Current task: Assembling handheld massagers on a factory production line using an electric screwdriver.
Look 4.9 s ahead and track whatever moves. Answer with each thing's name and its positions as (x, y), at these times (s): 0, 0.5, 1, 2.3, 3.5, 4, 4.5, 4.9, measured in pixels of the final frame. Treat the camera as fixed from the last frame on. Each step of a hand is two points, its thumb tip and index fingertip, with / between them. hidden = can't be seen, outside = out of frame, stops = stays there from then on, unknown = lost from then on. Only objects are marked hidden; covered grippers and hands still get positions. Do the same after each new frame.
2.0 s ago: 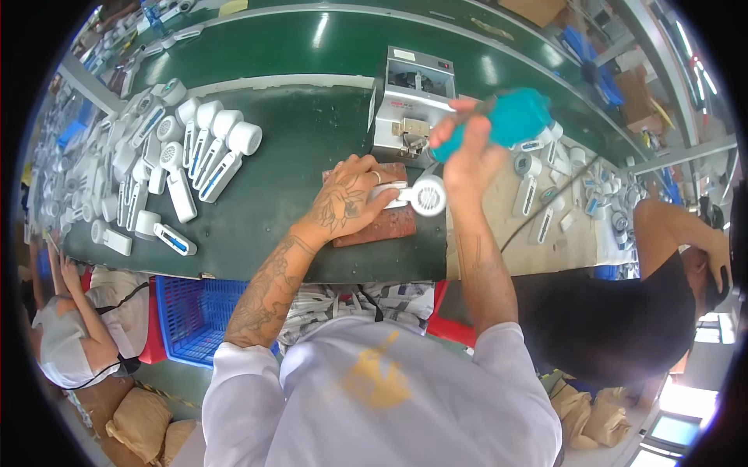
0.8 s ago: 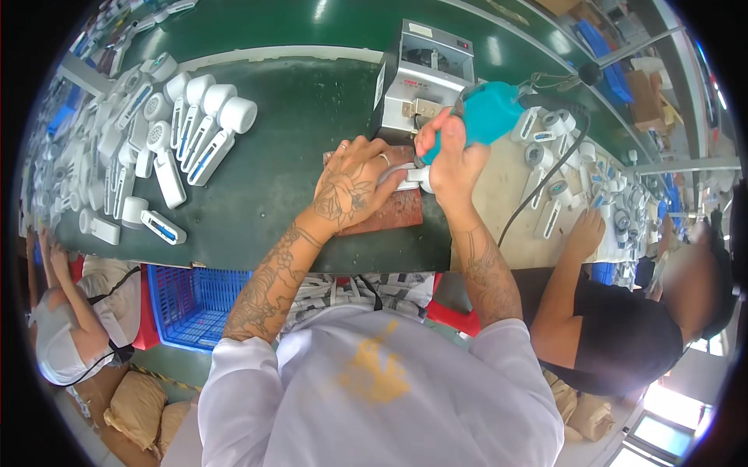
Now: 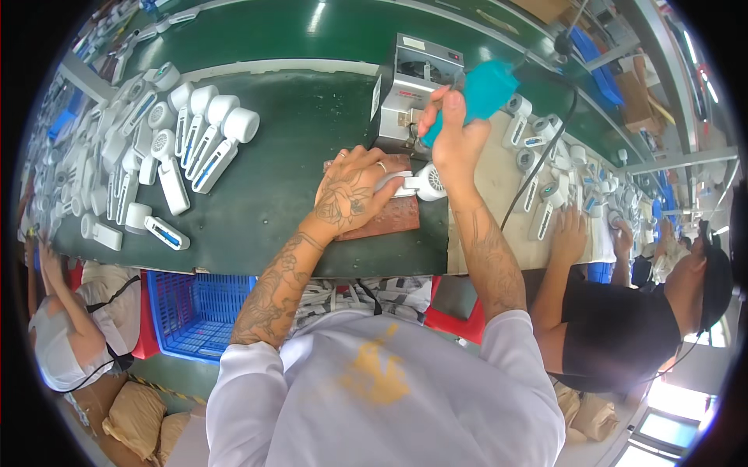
teal electric screwdriver: (473, 100) (481, 149) (491, 170) (509, 267) (547, 234) (481, 95) (491, 125) (480, 133)
white handheld massager: (408, 183) (406, 186) (413, 200) (99, 102) hidden hidden hidden hidden
white handheld massager: (515, 119) (515, 119) (515, 119) (515, 119) (452, 179) (410, 190) stops
left hand: (397, 184)/(394, 171) (399, 184)/(397, 172) (412, 206)/(408, 195) (112, 104)/(103, 102) (441, 190)/(442, 177) (412, 202)/(408, 179) (410, 193)/(410, 164) (412, 194)/(407, 169)
right hand: (452, 92)/(437, 100) (457, 143)/(442, 143) (482, 166)/(456, 159) (496, 282)/(471, 253) (543, 238)/(519, 216) (463, 86)/(443, 85) (473, 116)/(453, 115) (461, 127)/(442, 131)

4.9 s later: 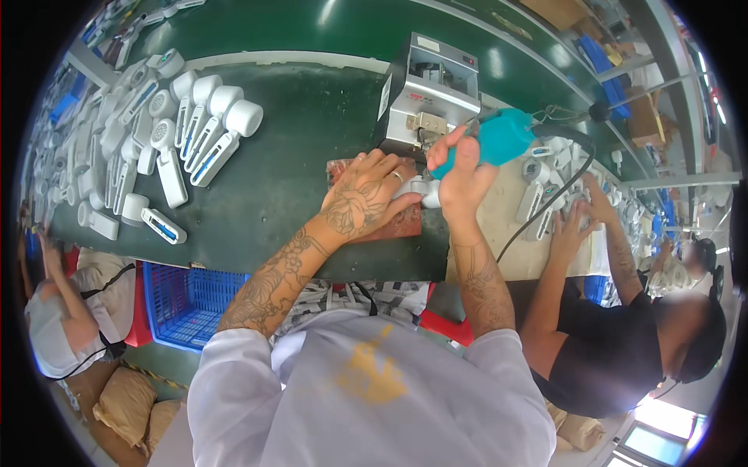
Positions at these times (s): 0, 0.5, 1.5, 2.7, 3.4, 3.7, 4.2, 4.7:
teal electric screwdriver: (487, 142) (505, 126) (495, 165) (503, 268) (514, 300) (524, 286) (523, 132) (486, 112)
white handheld massager: (533, 188) (533, 188) (533, 188) hidden (528, 180) (502, 197) (416, 195) (410, 193)
left hand: (414, 200)/(409, 173) (411, 196)/(409, 171) (406, 195)/(411, 173) (115, 107)/(103, 98) (533, 199)/(520, 179) (491, 206)/(495, 193) (402, 194)/(406, 177) (409, 206)/(410, 176)
right hand: (469, 136)/(449, 138) (487, 111)/(467, 108) (471, 156)/(454, 154) (496, 286)/(462, 257) (501, 318)/(480, 286) (513, 293)/(499, 269) (508, 123)/(481, 111) (470, 104)/(448, 108)

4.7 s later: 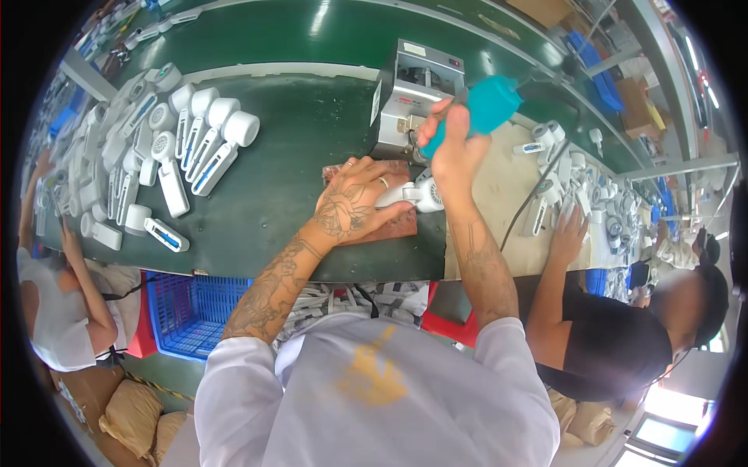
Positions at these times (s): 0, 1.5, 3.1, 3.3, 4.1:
teal electric screwdriver: (476, 113) (479, 110) (520, 281) (506, 275) (542, 280)
white handheld massager: (407, 195) (406, 199) (113, 142) hidden hidden
left hand: (406, 208)/(406, 179) (400, 201)/(397, 180) (118, 144)/(112, 143) (137, 120)/(134, 108) (530, 156)/(528, 145)
right hand: (460, 106)/(439, 111) (459, 103)/(447, 106) (522, 292)/(498, 257) (497, 277)/(474, 258) (535, 288)/(512, 263)

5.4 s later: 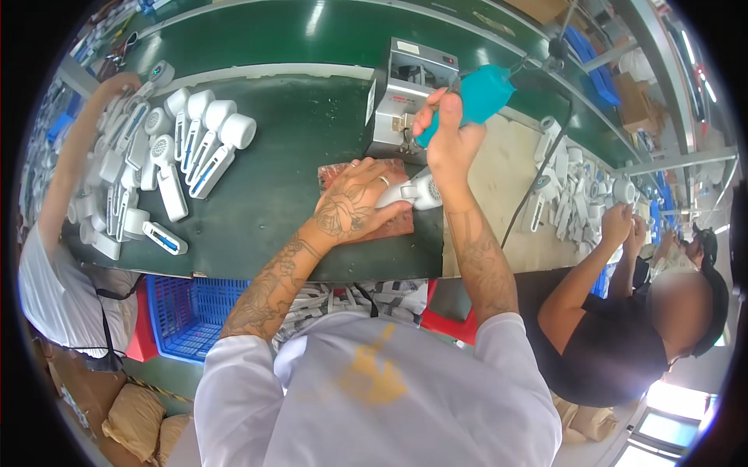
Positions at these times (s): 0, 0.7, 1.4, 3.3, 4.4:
teal electric screwdriver: (470, 102) (479, 142) (477, 106) (516, 267) (524, 293)
white handheld massager: (408, 193) (407, 195) (406, 196) (130, 142) hidden
left hand: (404, 208)/(397, 179) (407, 211)/(395, 183) (401, 202)/(397, 182) (159, 158)/(147, 141) (496, 172)/(487, 157)
right hand: (450, 93)/(431, 100) (458, 137)/(440, 142) (454, 97)/(440, 97) (525, 279)/(488, 250) (510, 300)/(495, 274)

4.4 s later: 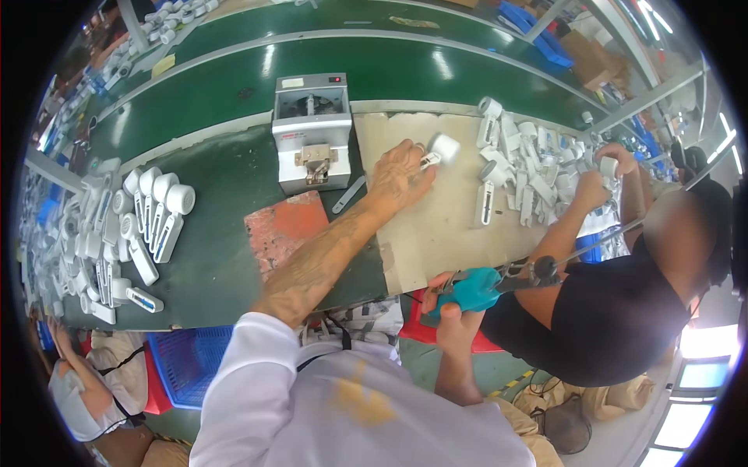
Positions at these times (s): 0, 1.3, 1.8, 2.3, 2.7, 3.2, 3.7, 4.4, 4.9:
teal electric screwdriver: (467, 293) (366, 147) (361, 158) (363, 124) (349, 116) (378, 173) (381, 188) (433, 258) (457, 288)
white handheld massager: (430, 158) (316, 225) (317, 224) (320, 225) (323, 223) (322, 223) (318, 226) (129, 212) (129, 212)
white handheld massager: hidden hidden hidden hidden hidden hidden hidden (402, 149) (436, 143)
left hand: (429, 171)/(416, 158) (330, 234)/(323, 210) (330, 235)/(322, 211) (324, 232)/(319, 211) (322, 230)/(320, 211) (324, 232)/(321, 209) (325, 231)/(324, 208) (155, 223)/(134, 212) (453, 152)/(422, 140)
right hand: (445, 305)/(435, 279) (337, 148)/(331, 151) (337, 162)/(334, 170) (333, 121)/(327, 128) (322, 119)/(320, 129) (350, 176)/(343, 176) (358, 192)/(352, 191) (427, 277)/(393, 251) (439, 312)/(412, 276)

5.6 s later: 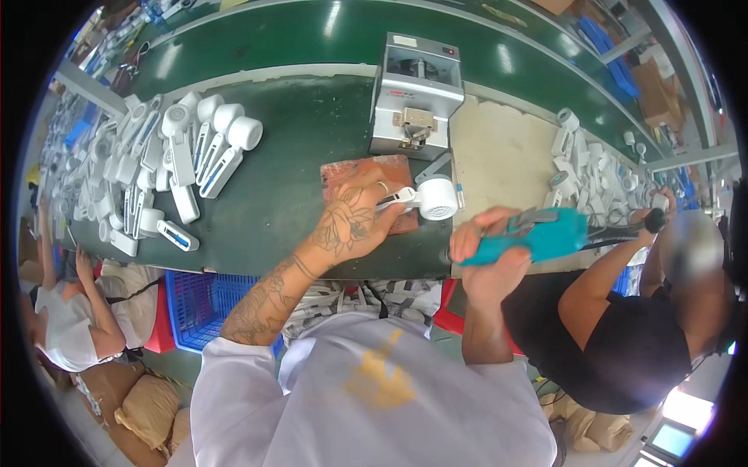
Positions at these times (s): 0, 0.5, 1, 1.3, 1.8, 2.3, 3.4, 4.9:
teal electric screwdriver: (528, 239) (464, 90) (470, 120) (454, 133) (454, 125) (460, 87) (452, 167) (500, 245)
white handheld massager: (411, 198) (393, 197) (391, 195) (390, 197) (388, 195) (392, 195) (417, 189) (183, 193)
left hand: (401, 206)/(403, 191) (393, 198)/(392, 183) (393, 196)/(393, 182) (392, 197)/(392, 184) (391, 196)/(389, 182) (394, 197)/(394, 183) (384, 198)/(396, 175) (235, 216)/(253, 193)
right hand: (525, 255)/(477, 213) (442, 83)/(429, 88) (444, 112)/(428, 116) (433, 130)/(420, 133) (434, 120)/(421, 125) (433, 83)/(424, 91) (412, 173)/(414, 175) (505, 253)/(475, 222)

